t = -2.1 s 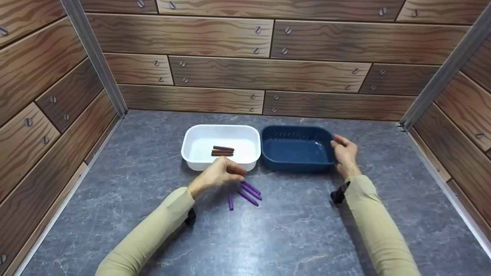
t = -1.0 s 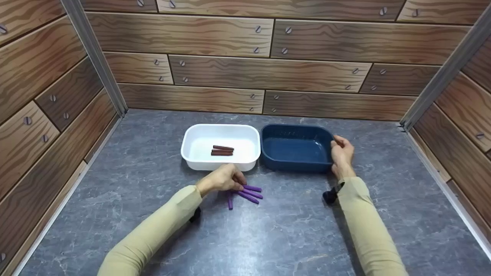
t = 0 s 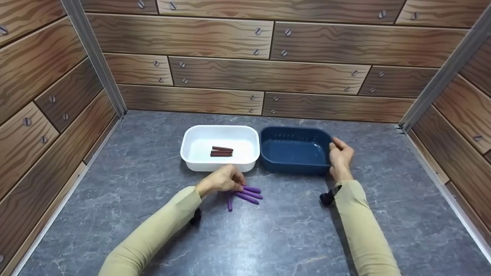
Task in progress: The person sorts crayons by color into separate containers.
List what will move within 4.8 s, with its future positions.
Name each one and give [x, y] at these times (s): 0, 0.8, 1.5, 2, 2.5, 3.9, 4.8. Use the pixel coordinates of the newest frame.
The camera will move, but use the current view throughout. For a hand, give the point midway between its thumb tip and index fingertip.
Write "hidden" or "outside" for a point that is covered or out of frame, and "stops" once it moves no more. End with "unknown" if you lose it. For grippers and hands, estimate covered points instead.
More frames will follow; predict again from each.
purple crayon: [251, 189] [256, 183] [269, 167] [284, 155] [297, 151] [295, 156] [293, 158]
left hand: [251, 191] [256, 187] [267, 172] [283, 160] [296, 156] [296, 159] [298, 150]

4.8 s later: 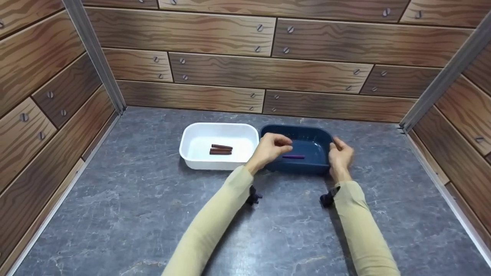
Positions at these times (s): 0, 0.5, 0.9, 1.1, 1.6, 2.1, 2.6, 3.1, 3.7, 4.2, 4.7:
purple crayon: [251, 193] [251, 193] [251, 193] [251, 193] [251, 193] [251, 195] [252, 195] [252, 190] [263, 183] [271, 168] [283, 154]
left hand: [298, 150] [278, 164] [264, 174] [256, 182] [253, 192] [252, 194] [253, 195] [253, 192] [262, 184] [270, 171] [282, 158]

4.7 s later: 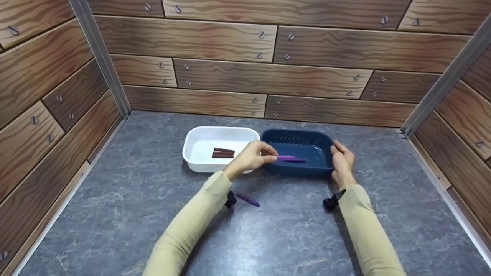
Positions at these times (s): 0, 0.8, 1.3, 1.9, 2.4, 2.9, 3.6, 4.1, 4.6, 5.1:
purple crayon: [284, 157] [297, 148] [299, 147] [295, 151] [295, 153] [295, 156] stops
left hand: [283, 162] [297, 152] [300, 151] [297, 154] [297, 156] [298, 158] [299, 151] [295, 148] [288, 156] [279, 166]

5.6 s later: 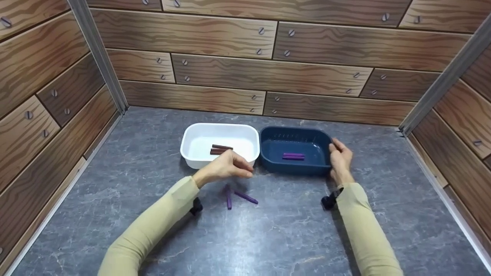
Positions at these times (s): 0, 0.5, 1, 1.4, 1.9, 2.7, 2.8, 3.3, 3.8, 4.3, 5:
purple crayon: [229, 198] [229, 198] [227, 199] [227, 198] [231, 197] [261, 176] [264, 172] [282, 151] [294, 144] [299, 141] [294, 148]
left hand: [259, 177] [241, 187] [236, 194] [233, 197] [234, 195] [261, 178] [265, 174] [281, 155] [294, 148] [299, 145] [296, 151]

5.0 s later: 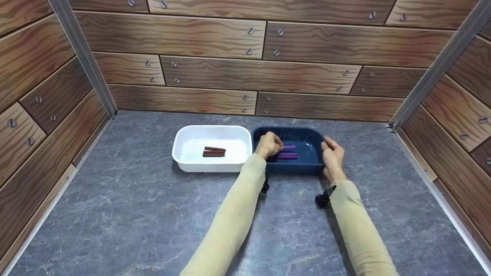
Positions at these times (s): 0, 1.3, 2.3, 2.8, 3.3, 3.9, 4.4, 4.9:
left hand: [289, 151] [292, 148] [278, 152] [265, 159] [253, 163] [249, 176] [245, 190] [241, 196]

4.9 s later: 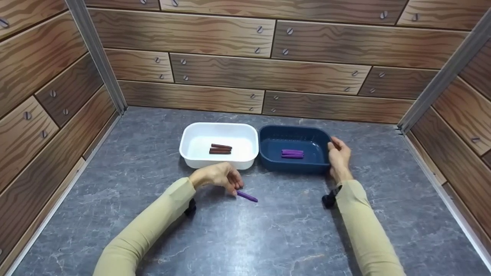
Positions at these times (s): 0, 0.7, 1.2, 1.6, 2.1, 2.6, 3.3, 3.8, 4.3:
purple crayon: [246, 195] [247, 195] [249, 192] [259, 187] [272, 174] [281, 155] [288, 139] [295, 138] [293, 142]
left hand: [246, 193] [246, 195] [248, 192] [257, 188] [270, 177] [278, 160] [285, 146] [292, 145] [291, 147]

